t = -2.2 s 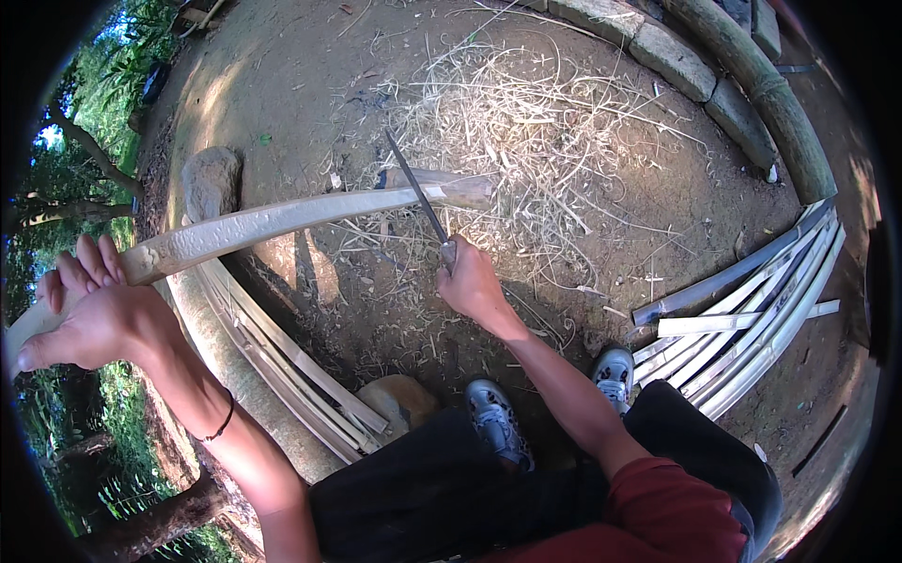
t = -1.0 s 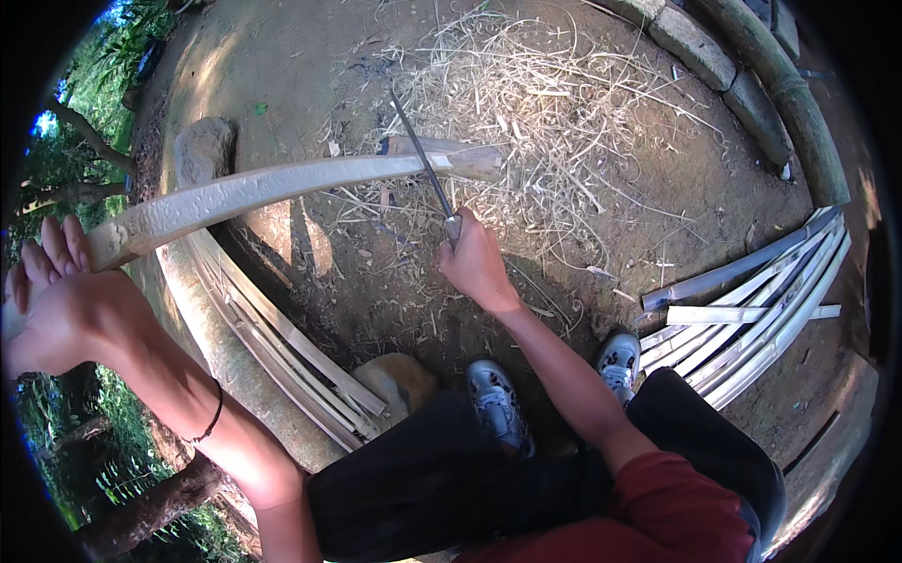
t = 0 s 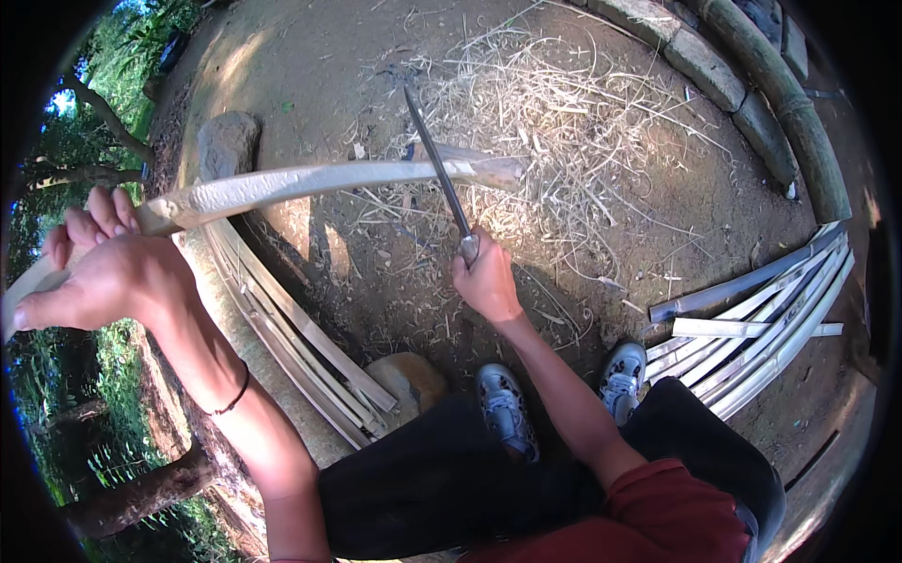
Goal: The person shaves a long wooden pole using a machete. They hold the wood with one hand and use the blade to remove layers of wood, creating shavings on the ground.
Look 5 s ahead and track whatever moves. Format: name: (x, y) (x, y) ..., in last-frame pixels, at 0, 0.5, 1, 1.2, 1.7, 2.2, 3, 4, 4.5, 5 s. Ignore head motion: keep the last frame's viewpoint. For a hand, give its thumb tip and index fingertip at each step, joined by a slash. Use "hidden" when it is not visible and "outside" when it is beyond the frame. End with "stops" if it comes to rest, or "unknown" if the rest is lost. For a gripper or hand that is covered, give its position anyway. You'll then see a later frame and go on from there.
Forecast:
long split bamboo slat: (190, 205) (183, 216) (184, 217) (185, 218) (180, 210) (171, 212) (172, 207) (172, 196) (165, 212) (171, 219)
machete with wooden handle: (447, 186) (443, 181) (449, 186) (431, 182) (449, 180) (430, 181) (404, 166) (430, 170) (415, 169) (381, 182)
right hand: (462, 257)/(467, 239) (463, 253)/(466, 236) (461, 250)/(467, 235) (457, 262)/(464, 245) (466, 250)/(473, 240) (451, 257)/(456, 241) (444, 249)/(447, 224) (454, 244)/(460, 241) (449, 249)/(451, 236) (426, 266)/(427, 249)

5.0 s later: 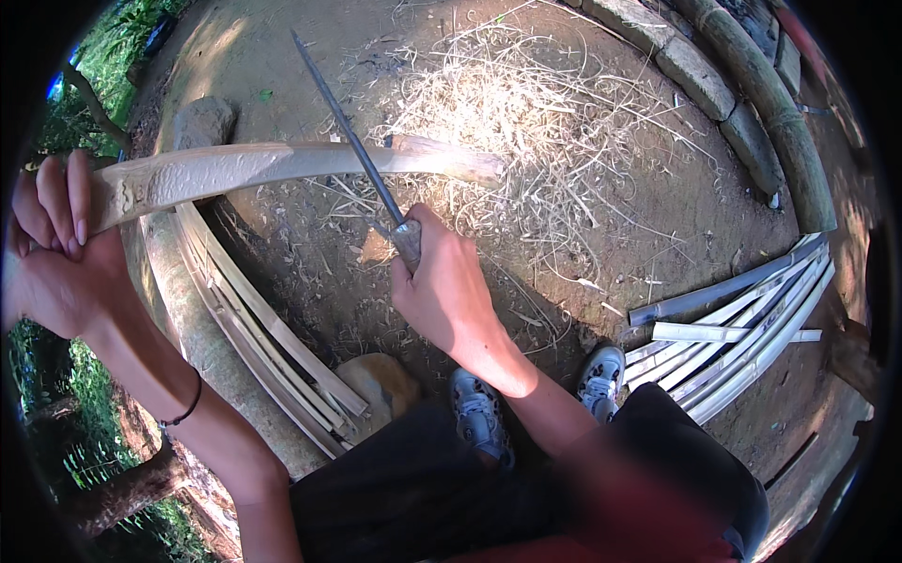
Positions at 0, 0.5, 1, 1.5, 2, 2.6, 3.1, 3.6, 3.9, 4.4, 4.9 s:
long split bamboo slat: (141, 186) (149, 177) (151, 178) (138, 194) (139, 184) (140, 177) (134, 182) (149, 167) (148, 165) (156, 151) (201, 126)
machete with wooden handle: (369, 166) (427, 168) (432, 164) (419, 183) (452, 183) (433, 183) (429, 181) (438, 175) (420, 172) (391, 164) (398, 141)
right hand: (411, 258)/(413, 241) (446, 248)/(453, 242) (450, 236)/(452, 226) (443, 259)/(446, 238) (465, 250)/(470, 232) (443, 263)/(451, 247) (433, 273)/(441, 254) (447, 252)/(457, 224) (438, 268)/(442, 237) (413, 270)/(421, 236) (418, 264)/(426, 231)

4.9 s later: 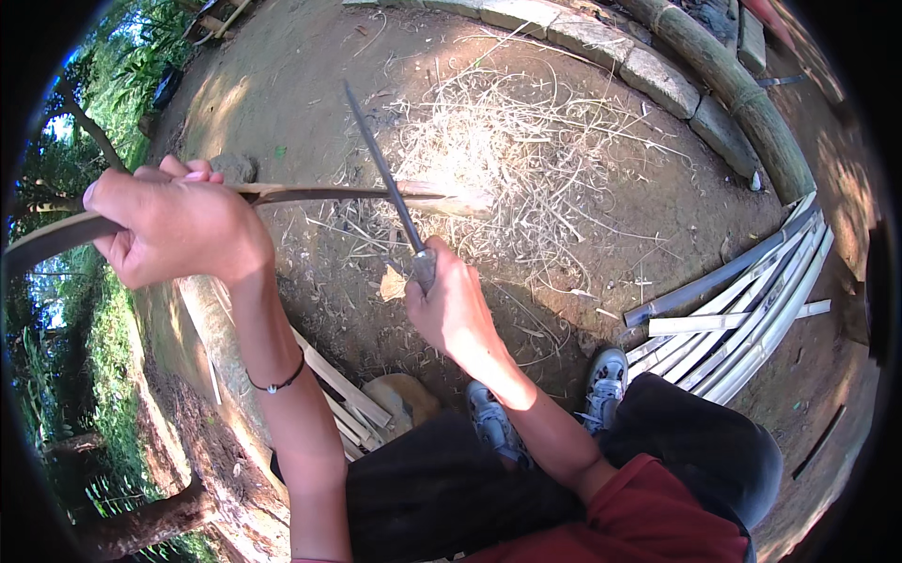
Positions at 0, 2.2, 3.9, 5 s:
long split bamboo slat: (262, 193) (272, 204) (242, 225) (240, 206)
machete with wooden handle: (393, 190) (439, 206) (380, 216) (441, 215)
left hand: (114, 166)/(144, 203) (171, 186)/(167, 194) (156, 217)/(169, 240) (112, 206)/(157, 218)
right hand: (419, 285)/(423, 259) (450, 272)/(453, 258) (411, 298)/(416, 274) (444, 285)/(454, 274)

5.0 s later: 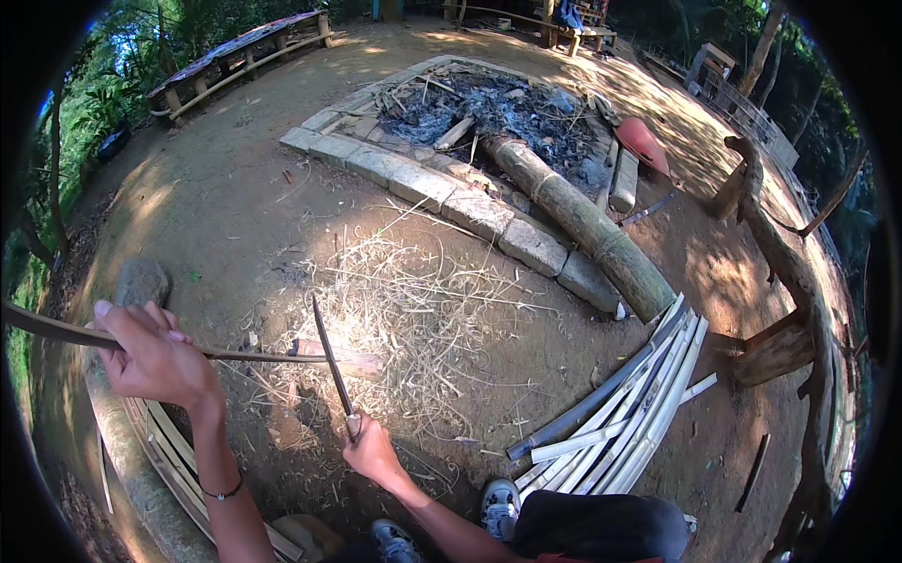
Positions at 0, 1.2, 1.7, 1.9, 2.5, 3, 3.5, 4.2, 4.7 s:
long split bamboo slat: (206, 353) (180, 358) (169, 364) (172, 361) (193, 360) (182, 355) (178, 349) (170, 345) (177, 335)
machete with wooden handle: (337, 377) (307, 375) (284, 383) (297, 378) (291, 370) (286, 370) (302, 394) (303, 378) (307, 389)
left hand: (98, 301)/(135, 335) (79, 313)/(110, 345) (77, 319)/(103, 360) (77, 319)/(102, 363) (89, 307)/(106, 351) (83, 305)/(95, 341) (82, 299)/(91, 334) (79, 289)/(88, 321) (86, 269)/(96, 310)
right hand: (340, 436)/(348, 427) (332, 443)/(330, 419) (320, 454)/(315, 429) (322, 448)/(321, 421) (324, 446)/(323, 426) (316, 443)/(318, 416) (325, 449)/(324, 429) (330, 441)/(329, 420) (334, 437)/(335, 419)

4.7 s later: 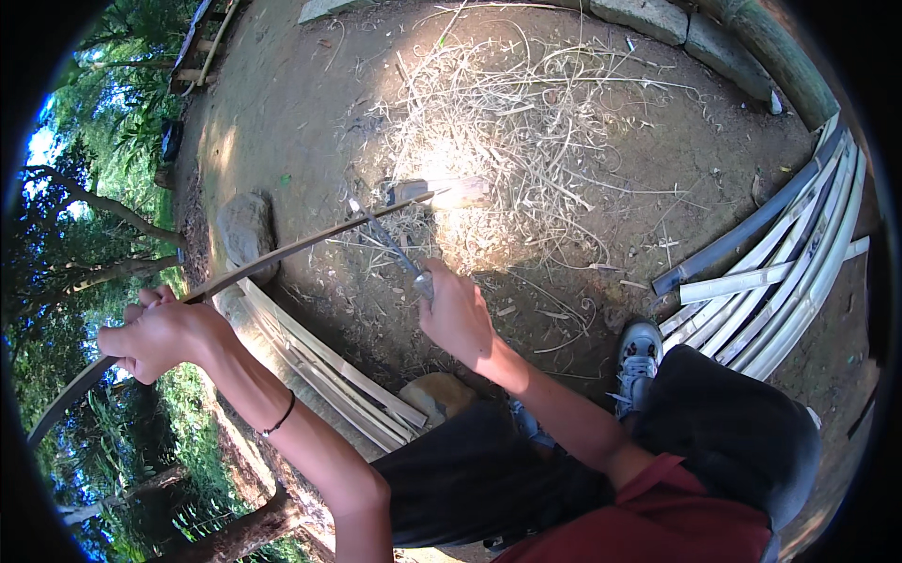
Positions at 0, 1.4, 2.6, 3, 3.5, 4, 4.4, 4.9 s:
long split bamboo slat: (204, 290) (197, 273) (166, 265) (169, 274) (156, 249) (175, 264) (186, 258) (185, 257)
machete with wooden handle: (395, 248) (455, 214) (298, 250) (151, 399) (174, 348) (159, 369) (221, 347) (323, 313)
left hand: (105, 322)/(129, 335) (97, 301)/(114, 312) (131, 267)/(127, 248) (136, 270)/(136, 248) (137, 228)/(137, 224) (140, 235)/(138, 234) (144, 232)/(140, 232) (142, 246)/(141, 252)
right hand: (436, 294)/(435, 272) (473, 270)/(477, 258) (415, 279)/(421, 276) (322, 342)/(325, 322) (328, 288)/(359, 296) (323, 276)/(350, 314) (365, 281)/(385, 312) (434, 257)/(440, 296)

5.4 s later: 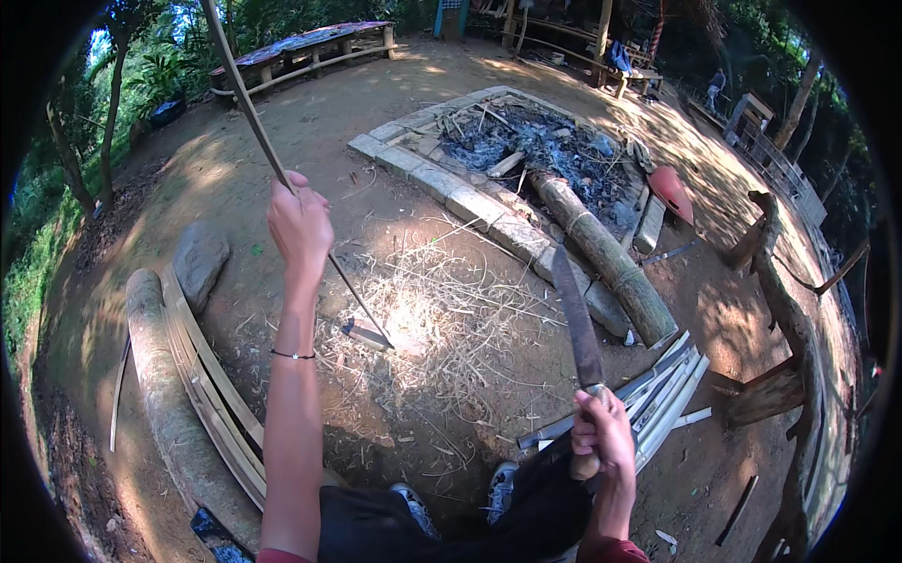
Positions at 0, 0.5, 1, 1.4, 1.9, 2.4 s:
long split bamboo slat: (313, 228) (303, 218) (323, 221) (358, 235) (370, 264) (561, 332)
machete with wooden handle: (584, 345) (651, 381) (520, 360) (496, 357) (529, 334) (529, 334)
left hand: (299, 187)/(299, 185) (304, 211)/(294, 202) (329, 219)/(326, 211) (372, 232)/(369, 221) (389, 258)/(380, 246) (237, 250)/(236, 228)
right hand: (580, 393)/(588, 403) (632, 407)/(633, 415) (513, 389)/(522, 384) (483, 388)/(499, 360) (462, 369)/(471, 336) (605, 431)/(616, 422)

